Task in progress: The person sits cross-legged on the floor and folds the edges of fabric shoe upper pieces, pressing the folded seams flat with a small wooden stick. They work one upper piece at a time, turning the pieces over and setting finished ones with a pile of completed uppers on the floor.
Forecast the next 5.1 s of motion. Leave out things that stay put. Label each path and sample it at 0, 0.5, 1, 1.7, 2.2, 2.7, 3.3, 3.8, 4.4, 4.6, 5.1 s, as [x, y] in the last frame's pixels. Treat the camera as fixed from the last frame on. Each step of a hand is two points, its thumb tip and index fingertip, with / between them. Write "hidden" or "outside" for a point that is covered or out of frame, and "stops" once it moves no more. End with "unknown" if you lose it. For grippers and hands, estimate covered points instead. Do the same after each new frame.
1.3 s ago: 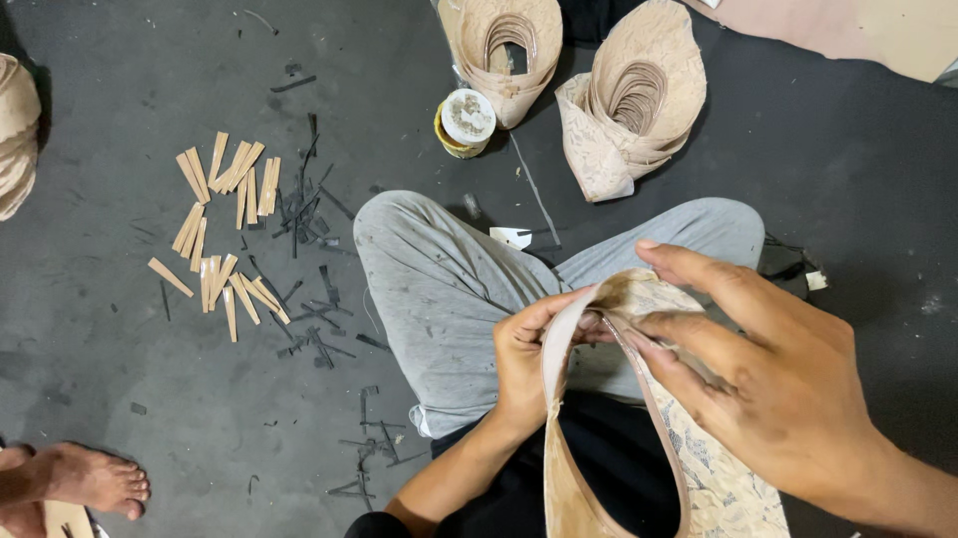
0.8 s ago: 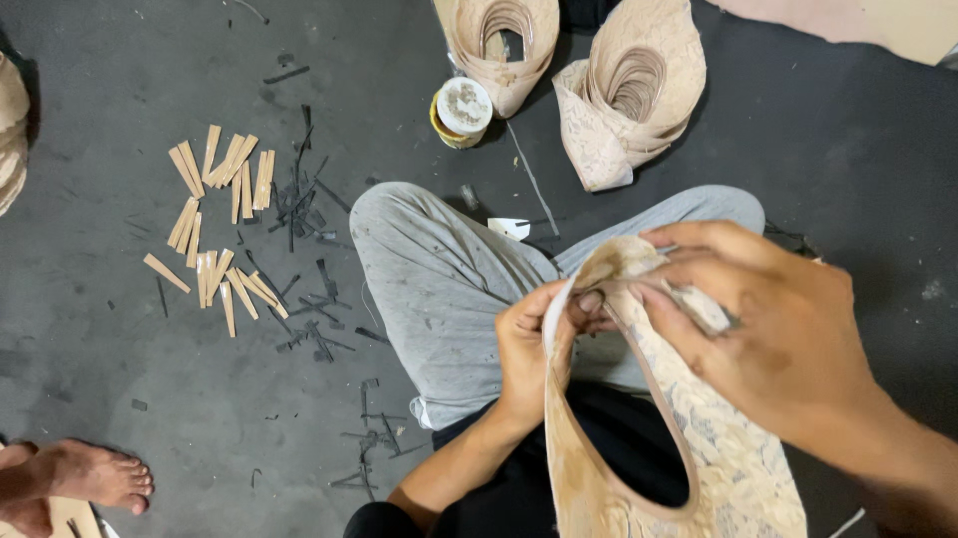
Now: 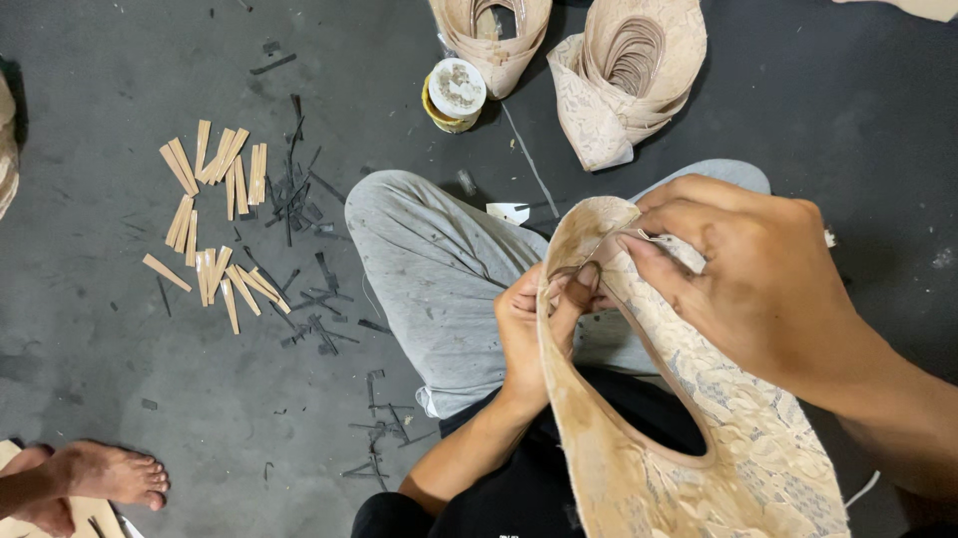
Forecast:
beige lace shoe upper: [704, 396] [699, 392] [692, 389] [697, 392] [651, 368] [650, 332] [585, 197] [599, 209] [586, 225] [591, 206] [588, 208]
left hand: [588, 271]/[596, 260] [609, 269]/[617, 261] [610, 261]/[616, 253] [606, 260]/[612, 258] [592, 247]/[596, 243] [564, 217]/[564, 188] [558, 230]/[564, 230] [569, 227]/[564, 237] [555, 214]/[555, 236] [554, 220]/[561, 237] [572, 253]/[567, 267]
right hand: [629, 251]/[643, 233] [633, 266]/[645, 252] [641, 277]/[652, 246] [622, 261]/[651, 176] [646, 214]/[632, 108] [631, 185]/[628, 116] [601, 240]/[655, 142] [590, 247]/[639, 154] [603, 240]/[618, 189] [601, 245]/[592, 222] [592, 262]/[582, 244]

